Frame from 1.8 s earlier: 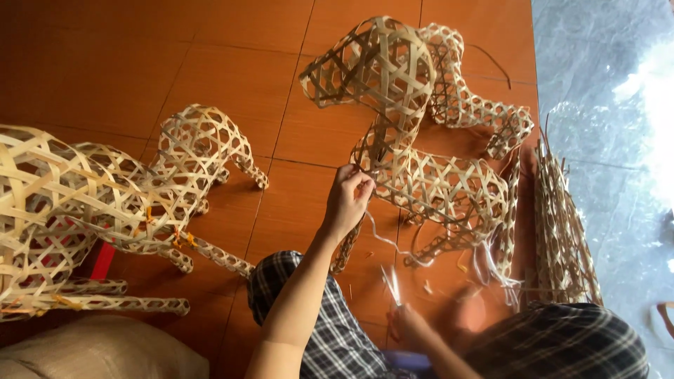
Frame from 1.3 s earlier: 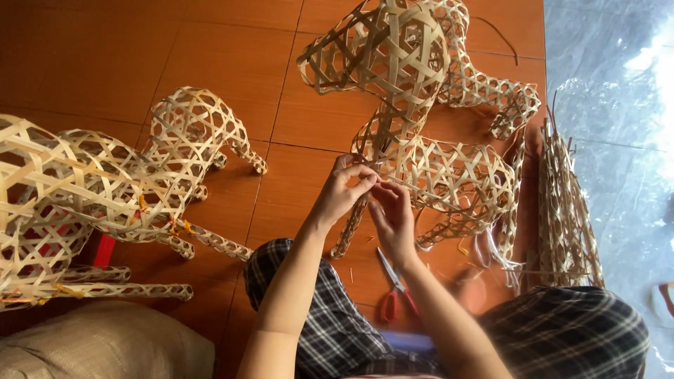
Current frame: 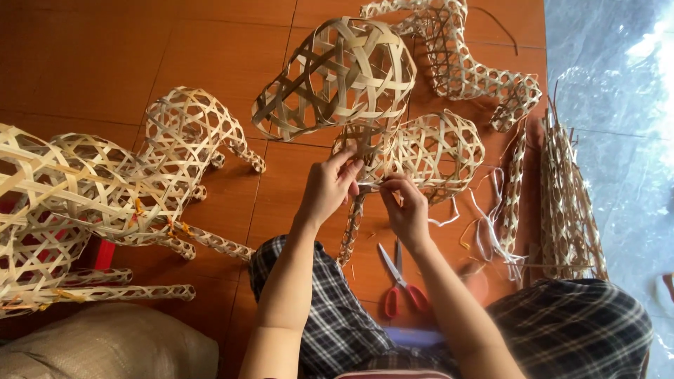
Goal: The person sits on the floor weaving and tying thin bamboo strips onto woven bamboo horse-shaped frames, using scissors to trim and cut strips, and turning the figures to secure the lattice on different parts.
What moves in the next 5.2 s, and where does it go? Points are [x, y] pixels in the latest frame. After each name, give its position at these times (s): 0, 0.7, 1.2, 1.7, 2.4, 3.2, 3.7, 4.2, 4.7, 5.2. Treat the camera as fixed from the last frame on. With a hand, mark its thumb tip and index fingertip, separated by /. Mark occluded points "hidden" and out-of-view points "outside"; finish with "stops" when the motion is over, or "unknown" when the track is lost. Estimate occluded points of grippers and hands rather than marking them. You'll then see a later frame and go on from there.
white tying string: [434, 221] [424, 229] [424, 221] [422, 217] [435, 218] [425, 207] [429, 211] [426, 208] [423, 212] [423, 238]
left hand: [359, 165]/[362, 151] [366, 166]/[368, 159] [366, 163]/[369, 162] [372, 168]/[372, 160] [366, 162]/[374, 161] [364, 156]/[375, 154] [356, 151]/[358, 147] [345, 155]/[342, 157] [364, 172]/[365, 174] [364, 174]/[360, 167]
right hand: [382, 190]/[382, 189] [367, 196]/[367, 196] [370, 199]/[373, 197] [364, 208]/[360, 200] [375, 202]/[371, 200] [378, 165]/[367, 157] [370, 174]/[364, 151] [370, 174]/[362, 158] [363, 173]/[354, 171] [347, 219]/[337, 198]

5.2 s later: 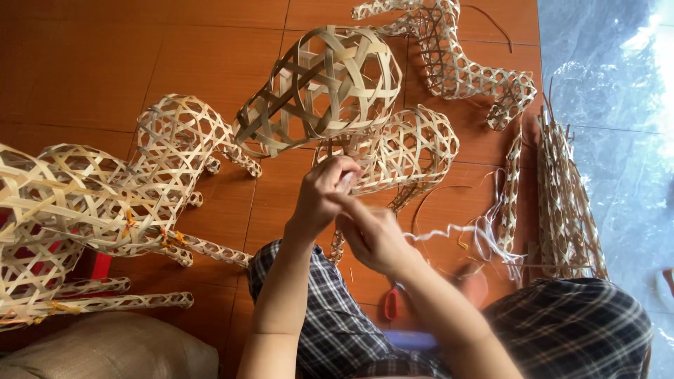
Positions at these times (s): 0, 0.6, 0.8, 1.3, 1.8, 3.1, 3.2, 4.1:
woven bamboo horse frame with large head: [356, 128] [354, 128] [355, 130] [349, 130] [347, 123] [343, 135] stops
white tying string: [419, 237] [355, 229] [358, 232] [360, 228] [362, 224] [369, 241] [371, 239] [382, 202]
left hand: [358, 173]/[355, 166] [356, 176]/[350, 174] [354, 181]/[345, 179] [358, 167]/[350, 170] [349, 166]/[340, 161] [337, 172]/[342, 171] [338, 171]/[341, 169] [345, 183]/[339, 178]
right hand: [343, 219]/[332, 199] [361, 173]/[364, 166] [358, 181]/[360, 175] [345, 178]/[346, 150] [351, 167]/[348, 155] [343, 180]/[350, 175] [347, 176]/[350, 172] [350, 183]/[339, 167]

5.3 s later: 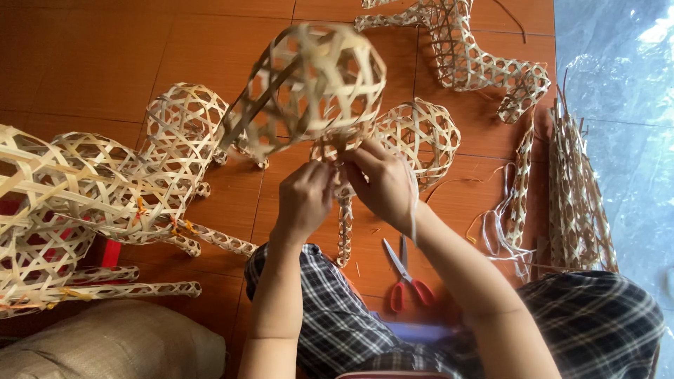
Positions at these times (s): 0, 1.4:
white tying string: [413, 195] [358, 259]
right hand: [345, 163]/[341, 155] [398, 307]/[389, 296]

